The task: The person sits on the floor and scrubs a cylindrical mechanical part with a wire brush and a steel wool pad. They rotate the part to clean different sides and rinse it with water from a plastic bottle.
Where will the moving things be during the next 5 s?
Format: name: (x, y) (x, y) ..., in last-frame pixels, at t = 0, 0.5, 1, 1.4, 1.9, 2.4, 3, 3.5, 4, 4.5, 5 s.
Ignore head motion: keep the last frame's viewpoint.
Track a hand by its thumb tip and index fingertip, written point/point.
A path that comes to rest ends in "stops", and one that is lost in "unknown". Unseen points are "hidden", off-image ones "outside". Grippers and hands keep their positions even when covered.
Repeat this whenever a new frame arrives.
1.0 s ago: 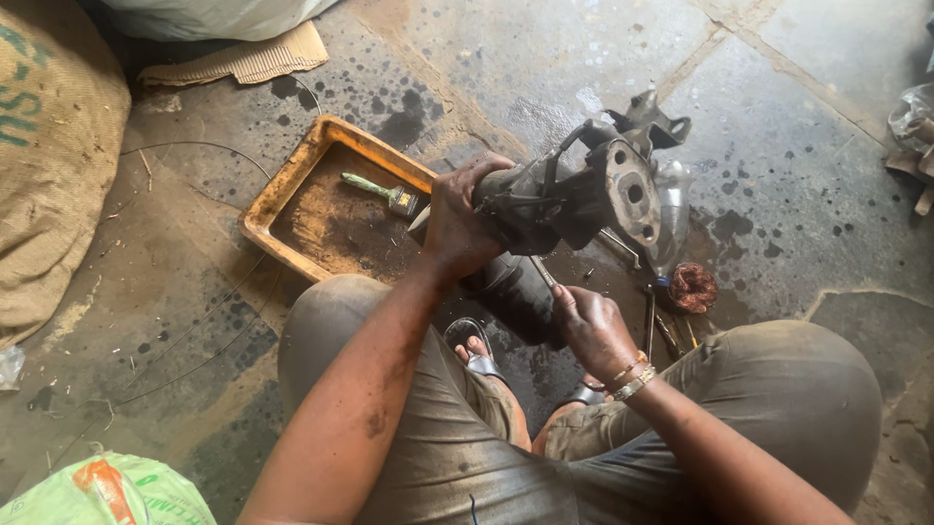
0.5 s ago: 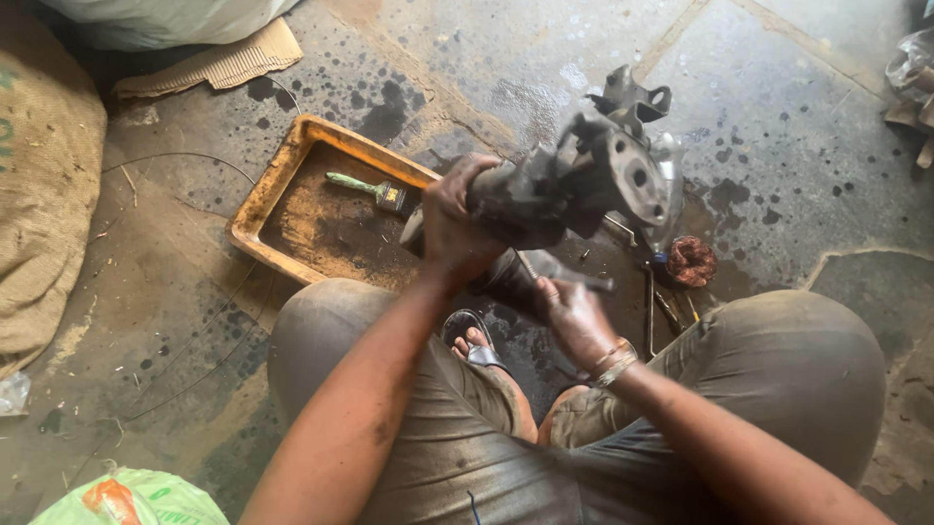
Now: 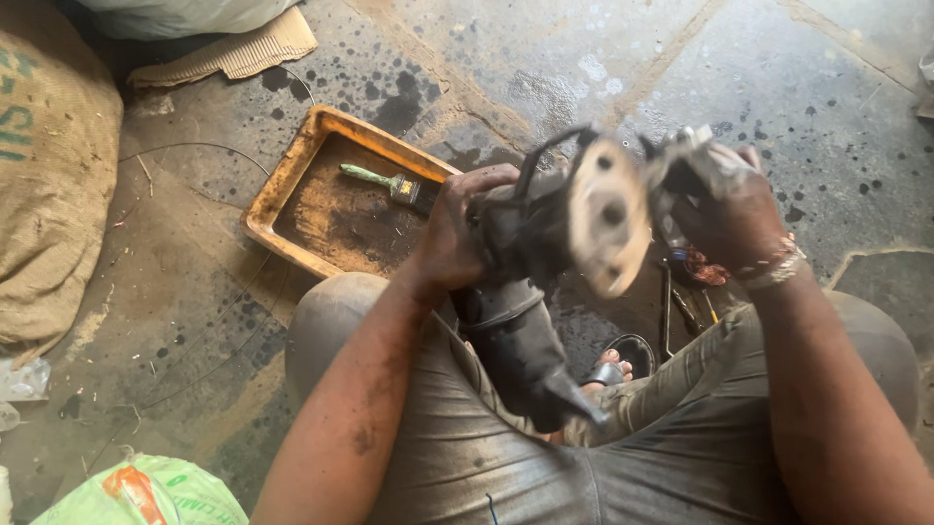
black cylindrical mechanical assembly: (522, 262) (561, 243) (546, 241) (551, 236) (551, 240) (546, 245) (531, 242) (535, 245) (528, 241) (526, 236) (530, 243)
small metal wrench: (674, 150) (538, 275) (518, 276) (520, 277) (523, 281) (525, 272) (511, 271) (518, 267) (507, 268) stops
left hand: (543, 248)/(546, 201) (566, 224)/(542, 181) (561, 206)/(538, 187) (571, 215)/(548, 189) (569, 222)/(550, 192) (564, 220)/(545, 191) (550, 211)/(543, 183) (553, 218)/(543, 191) (550, 202)/(543, 186) (550, 205)/(540, 184) (549, 225)/(543, 190)
right hand: (656, 180)/(663, 176) (546, 261)/(539, 241) (543, 257)/(530, 245) (544, 260)/(534, 246) (554, 265)/(538, 244) (549, 263)/(539, 245) (540, 266)/(529, 253) (538, 267)/(533, 252) stops

